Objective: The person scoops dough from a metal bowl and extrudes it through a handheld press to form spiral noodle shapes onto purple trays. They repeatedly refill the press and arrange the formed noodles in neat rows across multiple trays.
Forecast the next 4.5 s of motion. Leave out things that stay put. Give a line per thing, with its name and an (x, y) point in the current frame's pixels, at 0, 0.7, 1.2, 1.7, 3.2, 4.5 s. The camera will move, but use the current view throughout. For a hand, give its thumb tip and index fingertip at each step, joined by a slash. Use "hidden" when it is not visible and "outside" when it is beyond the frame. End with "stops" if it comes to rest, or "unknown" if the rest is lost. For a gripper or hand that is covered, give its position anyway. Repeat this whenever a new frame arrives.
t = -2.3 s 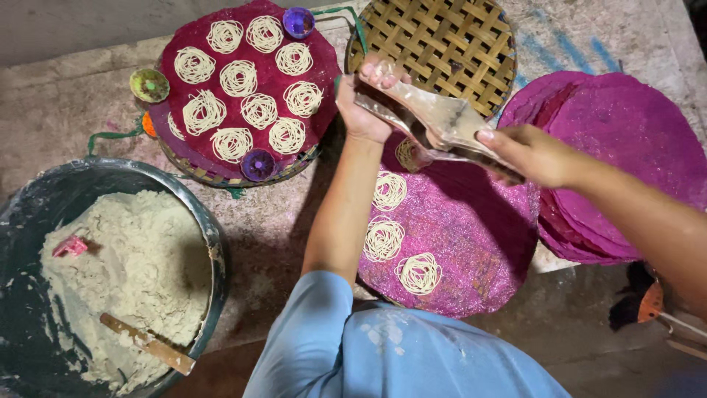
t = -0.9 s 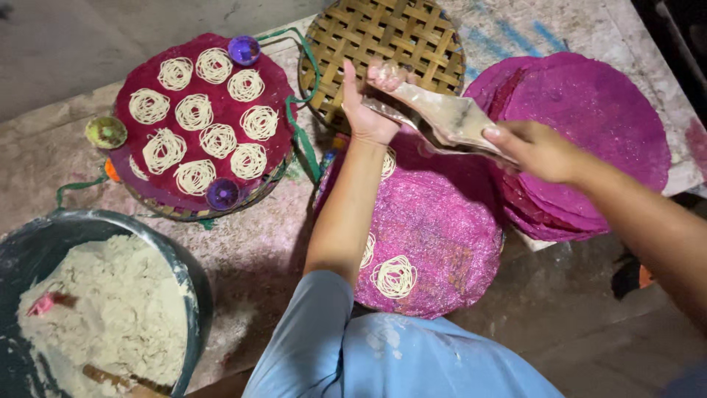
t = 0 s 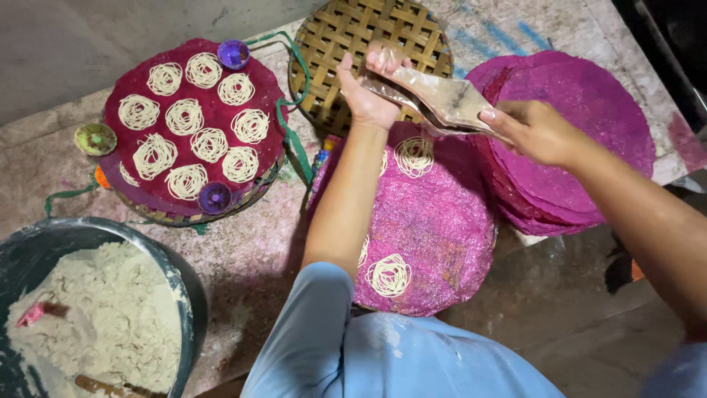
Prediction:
wooden noodle press: (444, 106) (458, 95) (394, 165) (385, 162) (439, 123) outside
purple-lined noodle tray: (407, 221) (406, 217) (386, 201) stops
left hand: (344, 45)/(369, 60) (397, 129)/(396, 138) (280, 123)/(312, 140) (281, 126)/(307, 141) outside outside
right hand: (487, 115)/(494, 127) (498, 115)/(496, 135) (433, 171)/(437, 176) (424, 169)/(430, 162) (471, 161)/(452, 177) outside

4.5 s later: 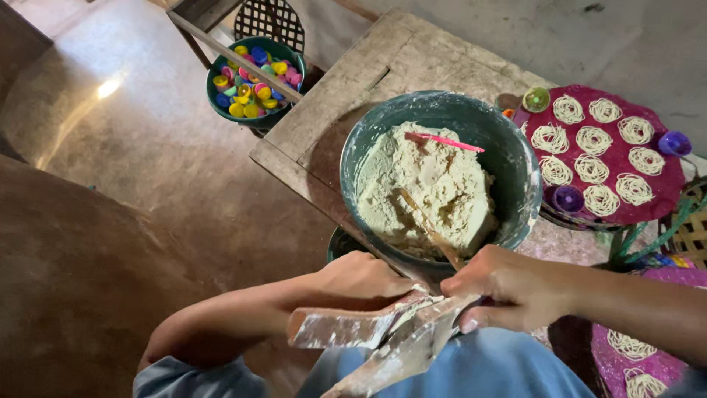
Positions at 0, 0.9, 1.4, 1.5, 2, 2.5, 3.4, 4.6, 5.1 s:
wooden noodle press: (398, 337) (350, 160) (347, 155) (350, 153) (340, 144) (404, 181) (393, 152) (407, 188) (401, 179)
wooden spatula: (431, 230) (419, 220) (423, 212) (424, 210) (428, 202) (428, 186) (448, 179) (416, 197) (415, 190)
left hand: (414, 295)/(421, 285) (366, 186)/(362, 183) (365, 176)/(358, 167) (368, 176)/(361, 167) (352, 162)/(337, 141) (411, 202)/(414, 166) (405, 169)/(402, 137) (419, 207)/(422, 171) (403, 197)/(401, 153)
right hand: (462, 327)/(461, 308) (437, 250)/(446, 226) (425, 176)/(412, 167) (416, 179)/(406, 174) (464, 209)/(453, 200) (457, 191)/(449, 193) (461, 200)/(454, 181) (447, 217)/(441, 208) (455, 211)/(439, 196)

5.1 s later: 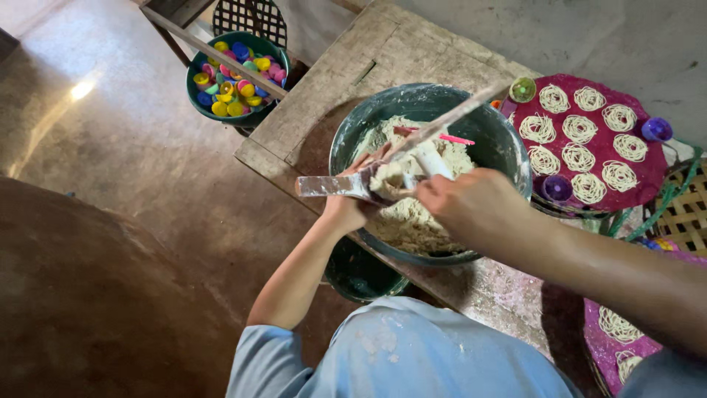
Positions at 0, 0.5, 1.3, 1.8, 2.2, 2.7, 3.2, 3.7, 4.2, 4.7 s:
wooden noodle press: (391, 175) (367, 130) (352, 156) (381, 133) (327, 132) (634, 315) outside outside outside outside
wooden spatula: (407, 186) (409, 193) (462, 107) (429, 149) (409, 192) (411, 228) stops
left hand: (394, 192)/(390, 148) (378, 150)/(362, 109) (348, 190)/(361, 167) (398, 170)/(390, 134) (352, 169)/(350, 144) (550, 327)/(577, 289) outside outside outside outside
right hand: (447, 206)/(431, 191) (437, 213)/(428, 196) (502, 124)/(494, 109) (433, 159)/(432, 151) (432, 206)/(432, 183) outside outside outside outside outside

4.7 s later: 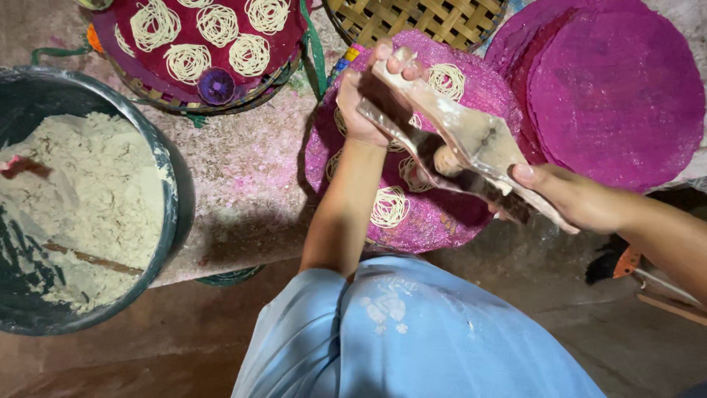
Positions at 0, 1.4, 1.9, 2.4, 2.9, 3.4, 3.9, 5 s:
wooden noodle press: (466, 153) (508, 214) (503, 203) (507, 192) (509, 171) (528, 177) (521, 152) (545, 119)
left hand: (348, 77)/(380, 63) (400, 155)/(448, 108) (402, 133)/(427, 130) (405, 121)/(433, 121) (422, 151)/(434, 154) (423, 98)/(459, 87) (426, 76)/(437, 88) (458, 152)/(448, 111)
right hand: (521, 168)/(510, 208) (566, 232)/(519, 250) (545, 227)/(537, 260) (553, 218)/(551, 245) (558, 211)/(526, 214) (577, 201)/(542, 230) (563, 171)/(557, 192) (585, 158)/(570, 165)

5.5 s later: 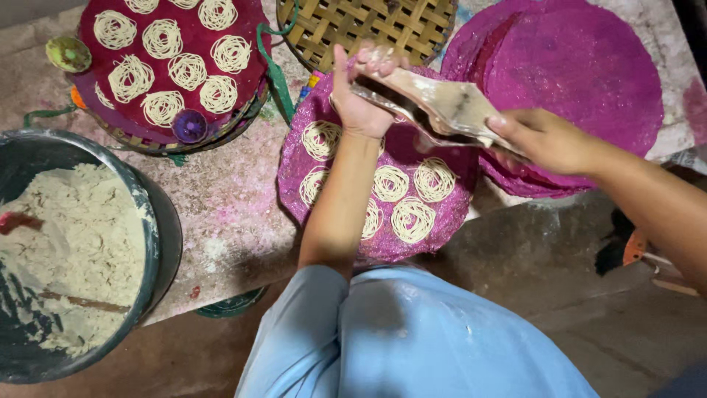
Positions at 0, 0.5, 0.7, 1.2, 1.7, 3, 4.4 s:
wooden noodle press: (447, 111) (429, 91) (435, 105) (449, 91) (466, 93) (474, 57) (532, 88)
left hand: (331, 42)/(360, 61) (321, 36)/(347, 54) (326, 53)/(351, 69) (397, 89)/(422, 98) (356, 43)/(400, 39) (396, 22)/(439, 30) (264, 166)/(287, 151)
right hand: (493, 120)/(491, 146) (473, 101)/(477, 117) (478, 114)/(485, 140) (498, 99)/(496, 122) (518, 109)/(511, 141) (519, 67)/(528, 88) (470, 178)/(470, 154)

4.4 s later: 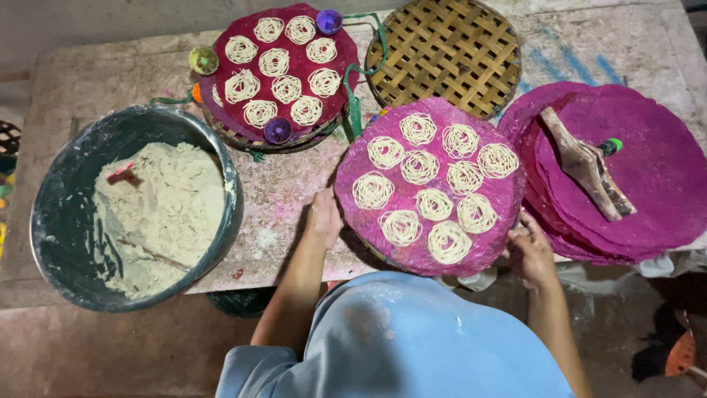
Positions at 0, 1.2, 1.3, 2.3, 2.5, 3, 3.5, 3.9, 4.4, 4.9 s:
purple-lined noodle tray: (429, 186) (142, 72) (137, 78) (274, 47) (266, 56) (267, 64) stops
stack of colorful small cups: hidden (377, 129) (375, 130) (363, 124) (363, 124) (363, 124) (377, 127) (354, 128) (274, 115) (195, 50)
left hand: (328, 180)/(349, 172) (96, 198)/(75, 167) (93, 204)/(78, 174) (253, 114)/(232, 115) (245, 116)/(225, 115) (246, 125)/(231, 125) (320, 187)/(303, 162) (309, 193)/(292, 171) (302, 218)/(291, 201) (304, 225)/(293, 206)
right hand: (511, 230)/(515, 209) (384, 136)/(385, 116) (380, 142)/(381, 121) (343, 53)/(336, 43) (328, 56)/(320, 45) (322, 58)/(318, 51) (383, 139)/(400, 124) (359, 138)/(367, 108) (292, 137)/(284, 104) (219, 72)/(212, 36)

